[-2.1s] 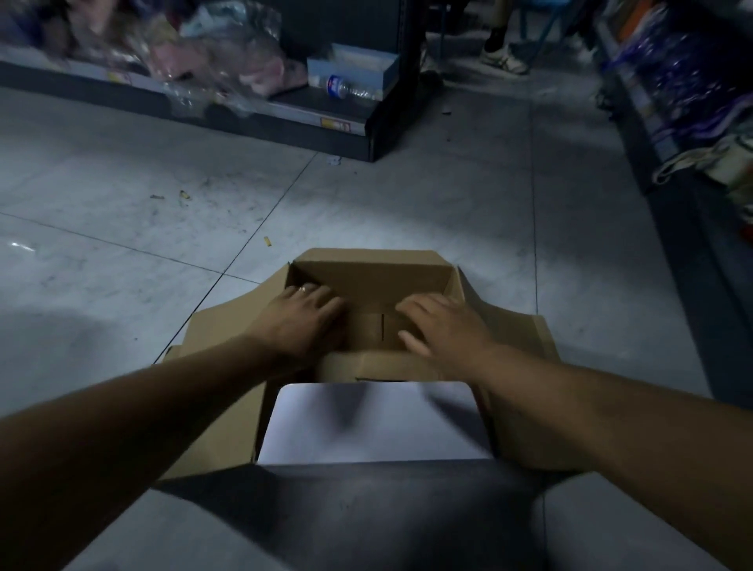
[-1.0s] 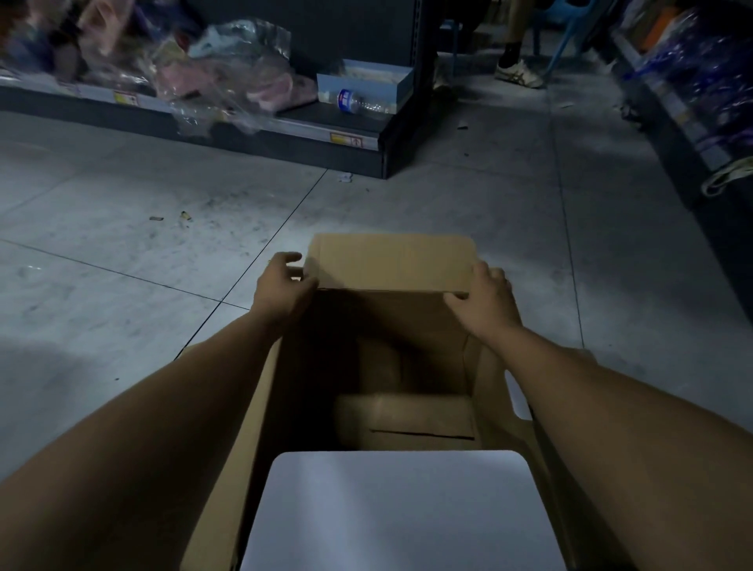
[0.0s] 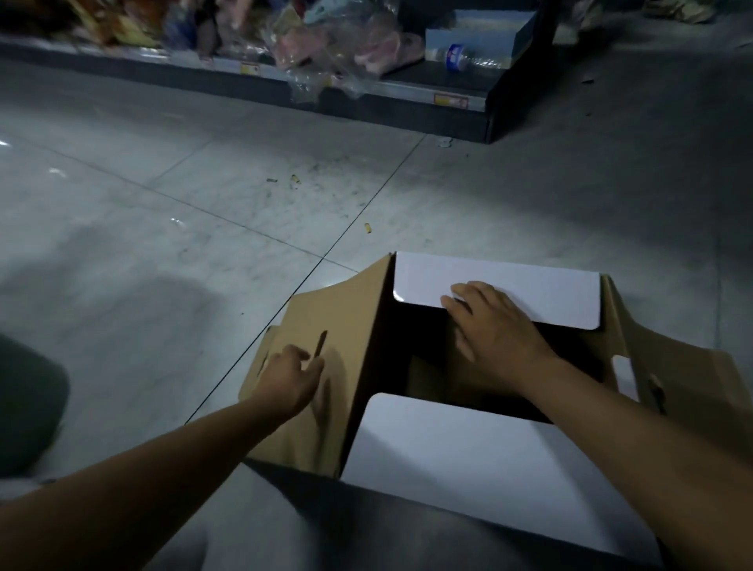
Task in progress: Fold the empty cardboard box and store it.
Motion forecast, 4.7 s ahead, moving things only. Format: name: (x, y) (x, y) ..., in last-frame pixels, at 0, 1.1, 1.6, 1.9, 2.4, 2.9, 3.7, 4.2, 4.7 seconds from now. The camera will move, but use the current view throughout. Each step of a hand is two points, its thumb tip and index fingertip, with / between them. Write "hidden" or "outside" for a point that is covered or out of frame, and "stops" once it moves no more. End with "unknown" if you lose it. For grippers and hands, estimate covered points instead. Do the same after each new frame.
white CHIGO cardboard box: (488, 394) (480, 349) (525, 346) (527, 354) (525, 351) (528, 349) (527, 357) stops
left hand: (325, 355)/(311, 364) (324, 255)/(333, 239) (480, 418)/(532, 378) (496, 453)/(521, 395) (502, 442)/(537, 398) (499, 430)/(529, 384) (501, 453)/(533, 404) (541, 471)/(563, 412) (597, 458)/(586, 380)
right hand: (465, 339)/(454, 303) (471, 278)/(462, 272) (677, 334)/(642, 344) (638, 389)/(635, 371) (627, 381)/(627, 361) (638, 369)/(634, 374) (638, 385)/(643, 377) (638, 383)/(644, 369) (630, 386)/(642, 368)

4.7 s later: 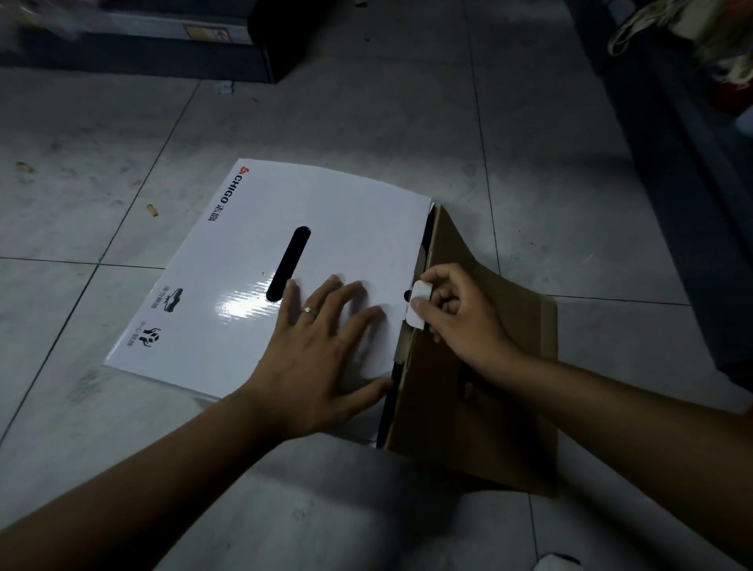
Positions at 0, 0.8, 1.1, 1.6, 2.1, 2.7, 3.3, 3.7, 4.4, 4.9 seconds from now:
white CHIGO cardboard box: (320, 306) (321, 306) (320, 305) (317, 305) (317, 304) (306, 311) (305, 312) (302, 314) (307, 264) (322, 253)
left hand: (390, 378)/(377, 308) (402, 348)/(380, 315) (375, 335)/(358, 301) (363, 301)/(320, 252) (357, 296)/(311, 272) (357, 308)/(319, 270) (379, 320)/(324, 271) (374, 418)/(368, 349) (380, 332)/(373, 281) (387, 312)/(376, 273)
right hand: (415, 298)/(421, 278) (421, 298)/(421, 298) (423, 303)/(428, 292) (420, 302)/(421, 310) (419, 299)/(418, 307) (413, 313)/(411, 315) (406, 308)/(400, 291) (391, 417)/(410, 326) (463, 326)/(466, 334) (518, 266)/(537, 256)

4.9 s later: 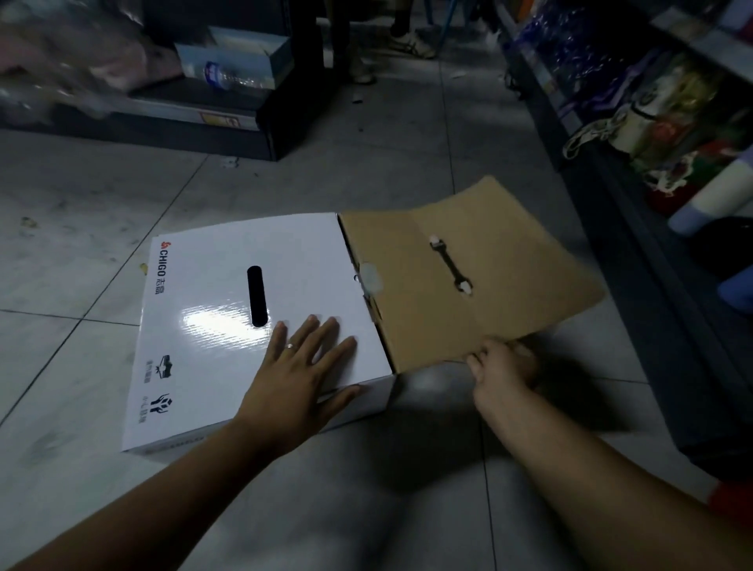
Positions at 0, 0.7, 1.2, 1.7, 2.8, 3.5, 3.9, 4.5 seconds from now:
white CHIGO cardboard box: (300, 324) (244, 313) (245, 317) (253, 317) outside hidden hidden hidden
left hand: (356, 384)/(349, 344) (175, 419)/(183, 386) (173, 348)/(140, 337) (180, 357)/(140, 345) unknown
right hand: (481, 342)/(497, 335) (310, 342)/(299, 330) (286, 382)/(282, 363) (321, 326)/(355, 288) outside unknown

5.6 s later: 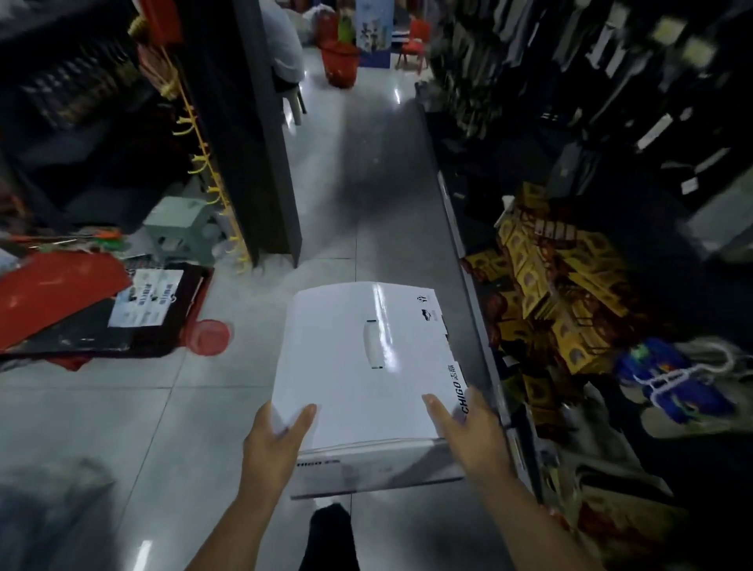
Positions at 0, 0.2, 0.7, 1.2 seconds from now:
white CHIGO cardboard box: (371, 386) (361, 289) (358, 199) (355, 232)
left hand: (313, 405)/(297, 397) (316, 301)/(306, 304) (333, 209)/(319, 220) (336, 242)/(324, 248)
right hand: (428, 394)/(461, 389) (404, 293)/(434, 299) (384, 204)/(402, 216) (372, 241)/(386, 246)

